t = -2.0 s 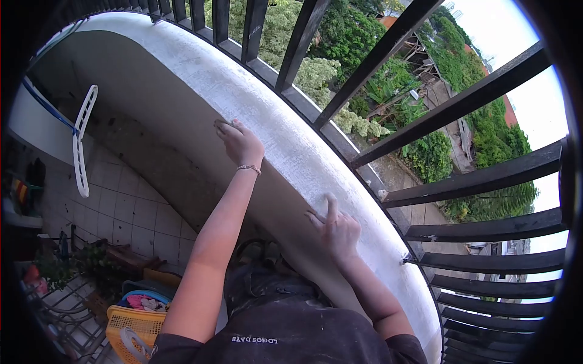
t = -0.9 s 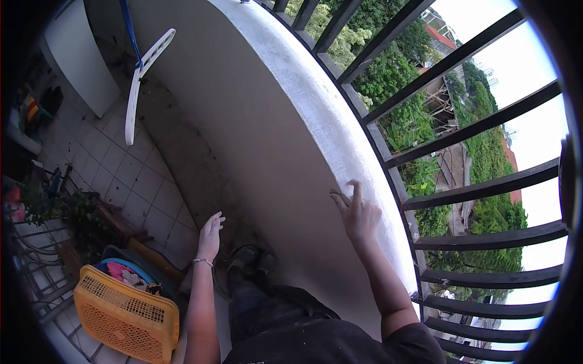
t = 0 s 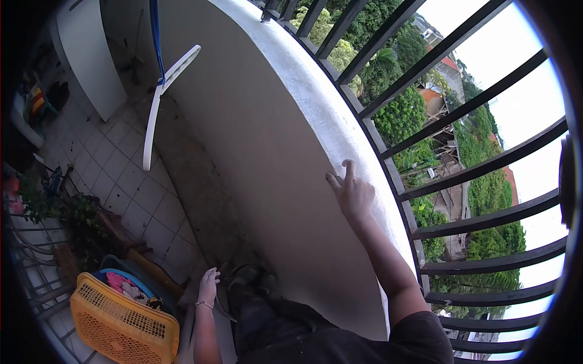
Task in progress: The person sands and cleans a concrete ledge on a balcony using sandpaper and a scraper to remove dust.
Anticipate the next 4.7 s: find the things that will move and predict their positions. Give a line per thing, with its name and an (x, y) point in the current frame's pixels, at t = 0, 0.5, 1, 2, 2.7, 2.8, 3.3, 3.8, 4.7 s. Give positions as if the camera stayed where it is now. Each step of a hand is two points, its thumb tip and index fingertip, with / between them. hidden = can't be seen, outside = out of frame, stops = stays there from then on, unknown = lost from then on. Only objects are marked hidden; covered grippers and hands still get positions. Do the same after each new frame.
small folded piece of gray sandpaper: (339, 180) (327, 156) (386, 312) (396, 346) (392, 294) (389, 285) (380, 253) (364, 214) (335, 149)
left hand: (212, 270)/(216, 268) (234, 276)/(235, 272) (243, 252)/(244, 250) (380, 324)/(397, 315) (323, 142)/(316, 123) (326, 144)/(313, 123) (306, 120)/(289, 121) (295, 104)/(287, 110) (282, 81)/(275, 85)
right hand: (328, 177)/(348, 164) (317, 154)/(341, 144) (380, 313)/(390, 313) (396, 342)/(404, 340) (379, 299)/(392, 286) (376, 293)/(387, 278) (369, 264)/(374, 245) (355, 225)/(359, 204) (327, 160)/(327, 141)

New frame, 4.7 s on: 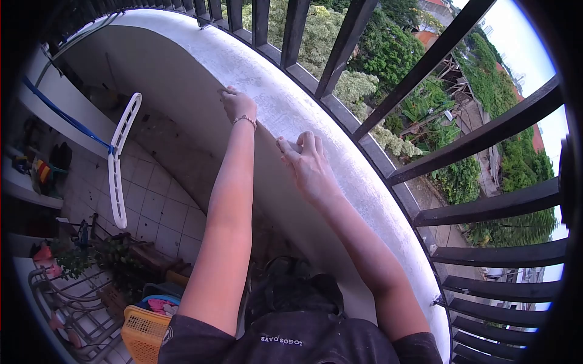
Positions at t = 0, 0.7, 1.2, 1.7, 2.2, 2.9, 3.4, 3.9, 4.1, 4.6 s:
small folded piece of gray sandpaper: (293, 147) (319, 176) (307, 164) (296, 150) (304, 161) (335, 168) (325, 178) (311, 172) (301, 156) (308, 162)
right hand: (288, 161)/(282, 141) (315, 192)/(306, 170) (310, 185)/(300, 156) (301, 168)/(295, 141) (303, 174)/(299, 149) (339, 170)/(349, 158) (317, 193)/(309, 168) (304, 182)/(298, 157) (293, 167)/(287, 143) (299, 171)/(293, 148)

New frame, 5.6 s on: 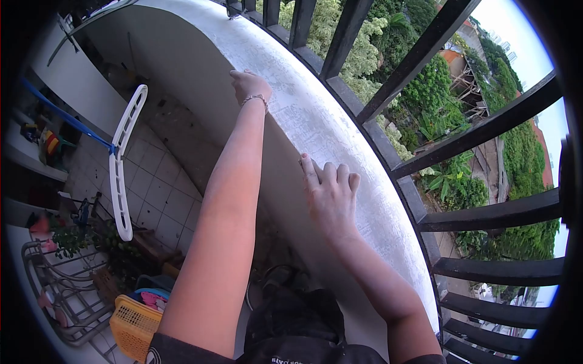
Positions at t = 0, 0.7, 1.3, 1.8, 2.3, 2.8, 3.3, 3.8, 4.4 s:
small folded piece of gray sandpaper: (318, 171) (291, 130) (366, 215) (413, 338) outside outside outside outside outside
left hand: (246, 71)/(238, 76) (246, 72)/(236, 75) (246, 72)/(234, 75) (294, 101)/(286, 77) (393, 281)/(413, 259) outside outside outside outside
right hand: (311, 182)/(309, 157) (292, 145)/(285, 121) (348, 226)/(352, 199) (400, 335)/(414, 326) outside outside outside outside outside

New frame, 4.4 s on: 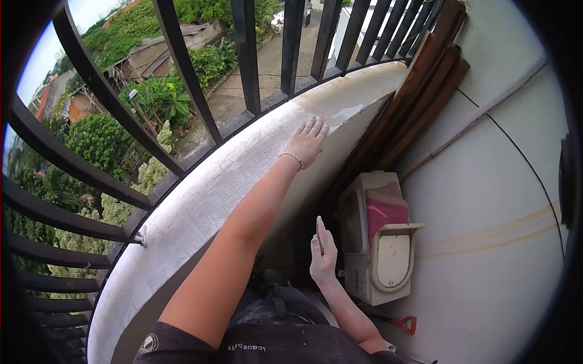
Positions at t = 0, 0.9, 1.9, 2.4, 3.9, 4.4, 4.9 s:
small folded piece of gray sandpaper: (320, 238) (303, 210) (278, 127) (258, 134) (246, 137) (261, 132) (261, 124)
left hand: (320, 149)/(325, 124) (259, 171)/(251, 144) (215, 227)/(205, 197) (216, 225)/(208, 196) (214, 225)/(208, 196) (212, 224)/(206, 196) (217, 216)/(209, 190)
right hand: (314, 239)/(321, 218) (292, 212)/(305, 187) (249, 141)/(248, 131) (234, 148)/(234, 143) (225, 156)/(222, 150) (236, 146)/(237, 141) (235, 139)/(237, 137)

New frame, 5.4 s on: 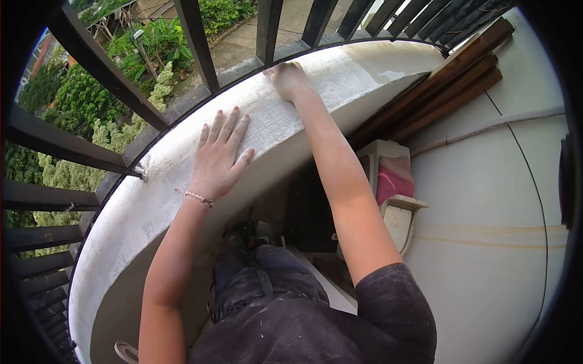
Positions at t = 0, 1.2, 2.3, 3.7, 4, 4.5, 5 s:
small folded piece of gray sandpaper: (293, 66) hidden (264, 75) (373, 200) (376, 191) (372, 203) (374, 183)
left hand: (248, 153)/(245, 119) (243, 136)/(236, 103) (250, 126)/(226, 101) (308, 65)/(289, 57) (369, 96)/(379, 88) (358, 99)/(362, 82) (333, 113)/(340, 84)
right hand: (266, 75)/(268, 73) (290, 65)/(291, 62) (248, 87)/(252, 80) (372, 198)/(383, 193) (377, 190)/(388, 185) (372, 200)/(379, 196) (374, 179)/(372, 176)

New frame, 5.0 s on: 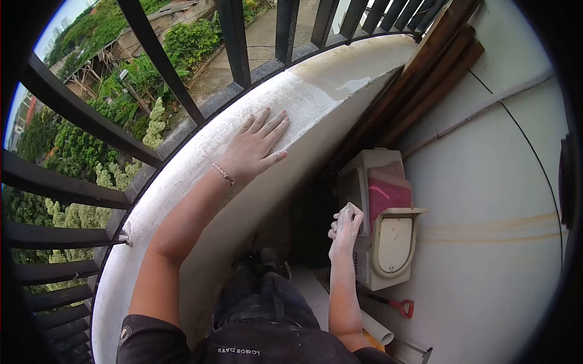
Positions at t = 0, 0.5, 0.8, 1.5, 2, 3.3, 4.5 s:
small folded piece of gray sandpaper: (350, 212) (290, 123) (285, 117) (283, 121) (273, 128) (275, 128) (285, 130)
left hand: (283, 154)/(286, 118) (266, 194)/(272, 151) (267, 186)/(255, 140) (268, 185)/(259, 139) (268, 186)/(256, 140) stops
right hand: (348, 209)/(348, 204) (282, 122)/(288, 120) (280, 120)/(289, 118) (278, 123)/(288, 120) (272, 127)/(281, 123) (271, 130)/(280, 126) (281, 130)/(282, 124)

